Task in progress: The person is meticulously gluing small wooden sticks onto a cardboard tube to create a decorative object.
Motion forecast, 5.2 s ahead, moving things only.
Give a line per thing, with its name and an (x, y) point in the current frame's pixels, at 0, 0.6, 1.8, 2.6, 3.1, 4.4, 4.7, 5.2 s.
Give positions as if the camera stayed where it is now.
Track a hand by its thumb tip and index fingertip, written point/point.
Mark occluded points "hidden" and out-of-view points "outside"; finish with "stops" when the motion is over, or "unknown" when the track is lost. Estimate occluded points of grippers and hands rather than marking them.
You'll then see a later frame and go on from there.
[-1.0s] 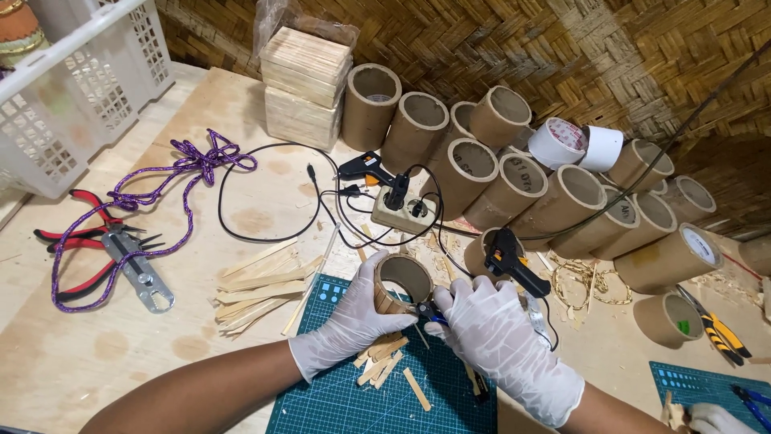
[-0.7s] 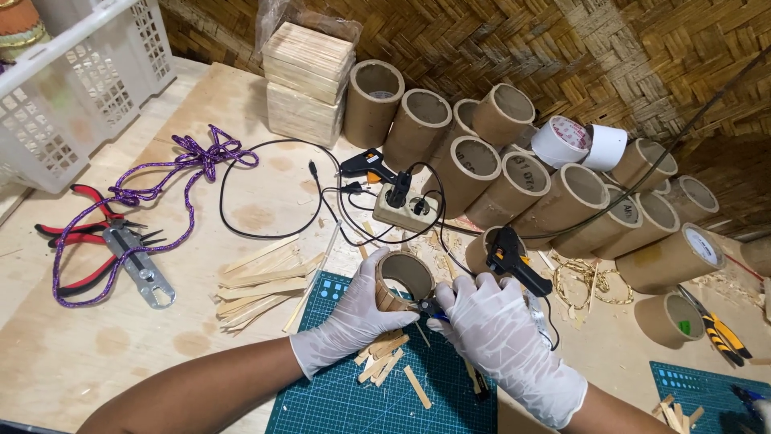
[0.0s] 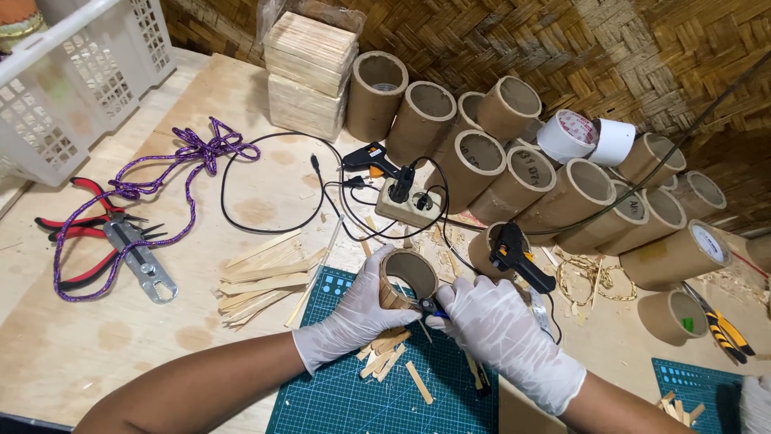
blue-handled cutters: (435, 310) (436, 310) (436, 310) (436, 311) (472, 300) (440, 323) (462, 326) (450, 360)
left hand: (420, 316)/(394, 246) (421, 316)/(395, 246) (419, 317)/(394, 246) (418, 319)/(393, 245) (408, 288)/(394, 244) (399, 285)/(397, 249) (398, 283)/(396, 248) (402, 289)/(399, 249)
right hand: (436, 317)/(452, 299) (444, 316)/(452, 294) (436, 317)/(450, 296) (442, 320)/(448, 292) (463, 305)/(442, 271) (436, 325)/(411, 304) (450, 334)/(422, 312) (436, 371)/(424, 335)

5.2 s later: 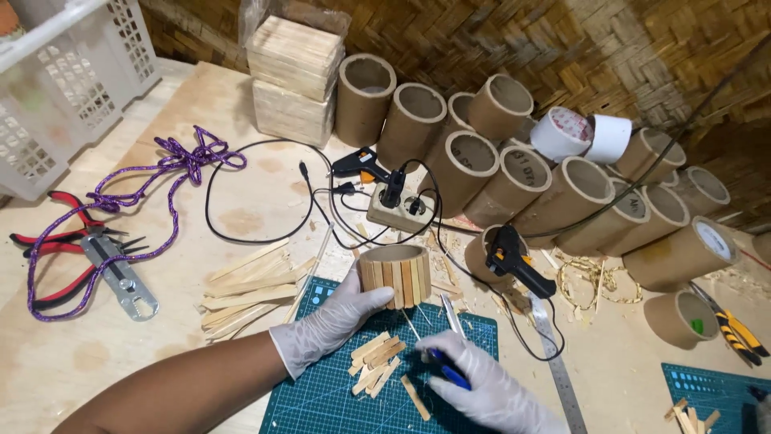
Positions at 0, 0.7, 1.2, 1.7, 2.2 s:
blue-handled cutters: (446, 368) (439, 349) (439, 348) (439, 344) (441, 341)
left hand: (392, 294)/(390, 252) (404, 305)/(384, 248) stops
right hand: (432, 380)/(418, 342) (429, 358)/(451, 304) (426, 358)/(448, 303) (425, 357)/(448, 301) (432, 352)/(447, 305)

